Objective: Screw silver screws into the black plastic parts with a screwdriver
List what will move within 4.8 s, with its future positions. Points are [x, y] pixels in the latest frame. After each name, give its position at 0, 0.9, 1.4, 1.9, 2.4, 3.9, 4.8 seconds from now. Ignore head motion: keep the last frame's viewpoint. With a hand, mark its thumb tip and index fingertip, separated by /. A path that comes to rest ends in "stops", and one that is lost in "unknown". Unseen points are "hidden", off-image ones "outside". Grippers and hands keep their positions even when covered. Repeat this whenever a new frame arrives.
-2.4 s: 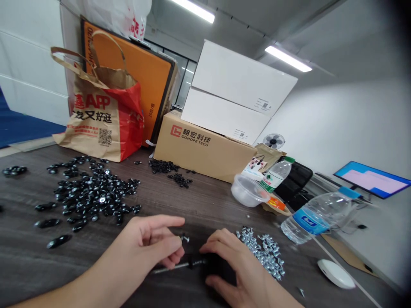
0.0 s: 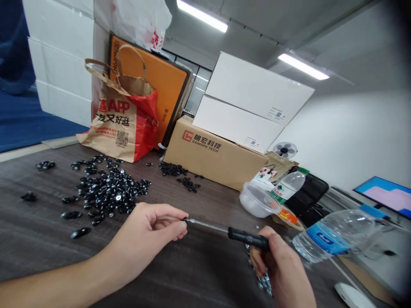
right hand: [271, 232]/[259, 248] [266, 231]/[257, 248] [261, 236]/[254, 245] [263, 235]/[254, 250] [267, 239]/[254, 236] [262, 231]/[253, 254] [261, 234]/[252, 250]

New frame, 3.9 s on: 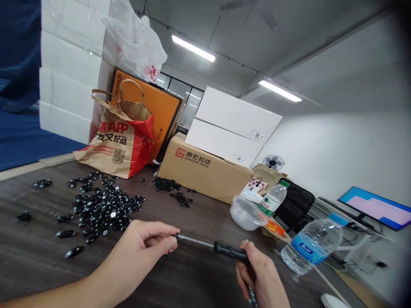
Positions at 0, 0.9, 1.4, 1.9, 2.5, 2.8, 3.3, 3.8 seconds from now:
right hand: [243, 240]/[237, 264] [242, 243]/[237, 260] [241, 243]/[237, 263] [243, 244]/[237, 253] [242, 245]/[236, 255] [243, 244]/[236, 256] [244, 244]/[237, 260] [241, 243]/[237, 264]

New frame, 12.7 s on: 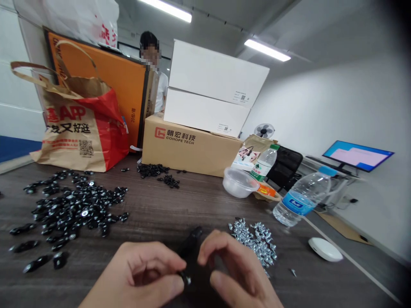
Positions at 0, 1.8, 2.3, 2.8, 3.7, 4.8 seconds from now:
black-handled screwdriver: [191, 244] hidden hidden [219, 226] [213, 220] [209, 222]

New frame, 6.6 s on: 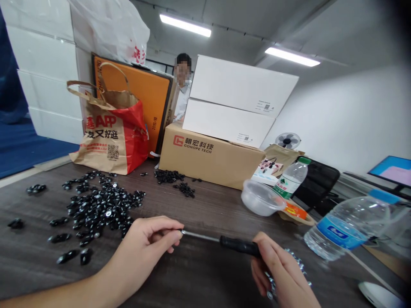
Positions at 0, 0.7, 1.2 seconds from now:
right hand: [258, 236]/[253, 259] [258, 240]/[250, 248] [261, 240]/[253, 251]

